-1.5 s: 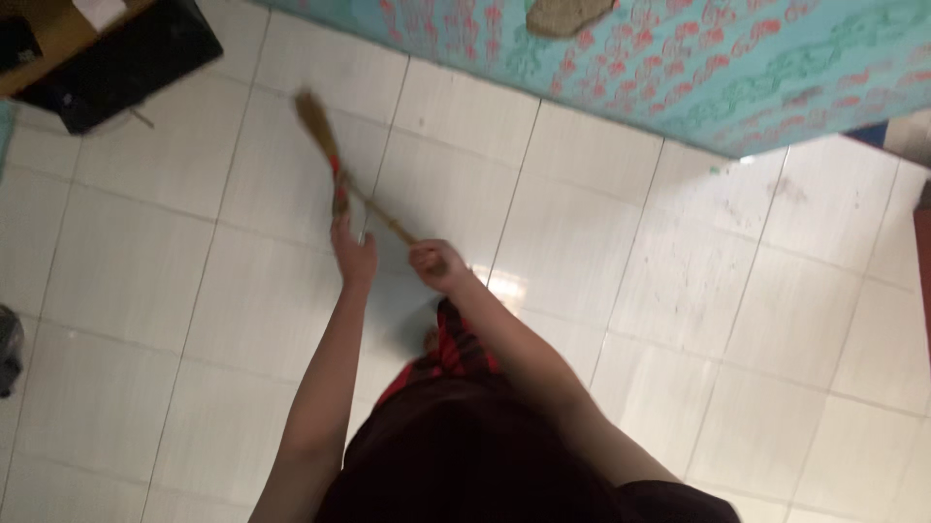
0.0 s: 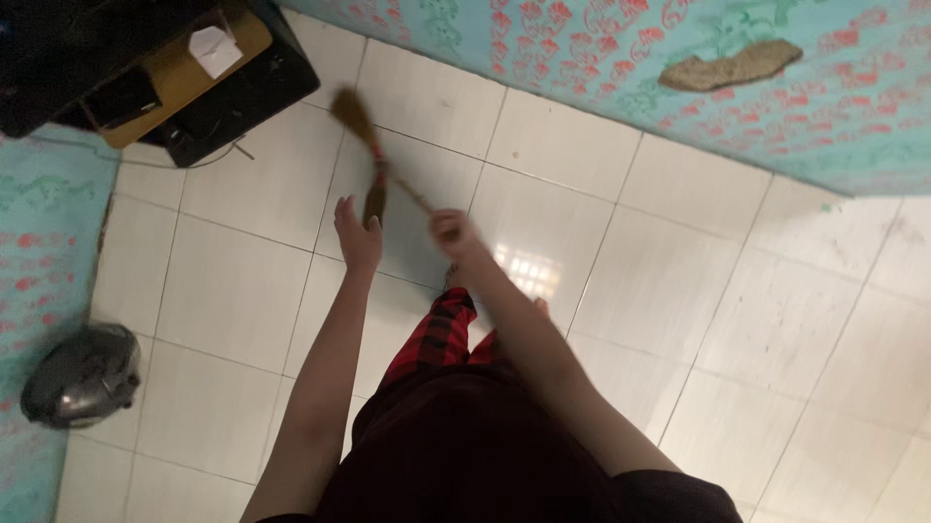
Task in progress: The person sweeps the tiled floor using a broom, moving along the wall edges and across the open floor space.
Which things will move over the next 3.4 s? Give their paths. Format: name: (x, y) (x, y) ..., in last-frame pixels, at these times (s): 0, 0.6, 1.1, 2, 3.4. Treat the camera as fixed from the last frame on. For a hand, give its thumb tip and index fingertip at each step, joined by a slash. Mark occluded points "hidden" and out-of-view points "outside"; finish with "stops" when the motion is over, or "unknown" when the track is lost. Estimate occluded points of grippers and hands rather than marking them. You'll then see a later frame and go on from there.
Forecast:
straw broom with wooden handle: (387, 170) (625, 231) (318, 119) (350, 72) (550, 185)
left hand: (375, 217)/(351, 196) (470, 217)/(456, 186) (333, 174)/(310, 147) (282, 137)/(257, 111) (382, 136)/(373, 99)
right hand: (445, 209)/(448, 213) (540, 273)/(546, 278) (376, 175)/(388, 180) (356, 124)/(350, 123) (494, 200)/(486, 210)

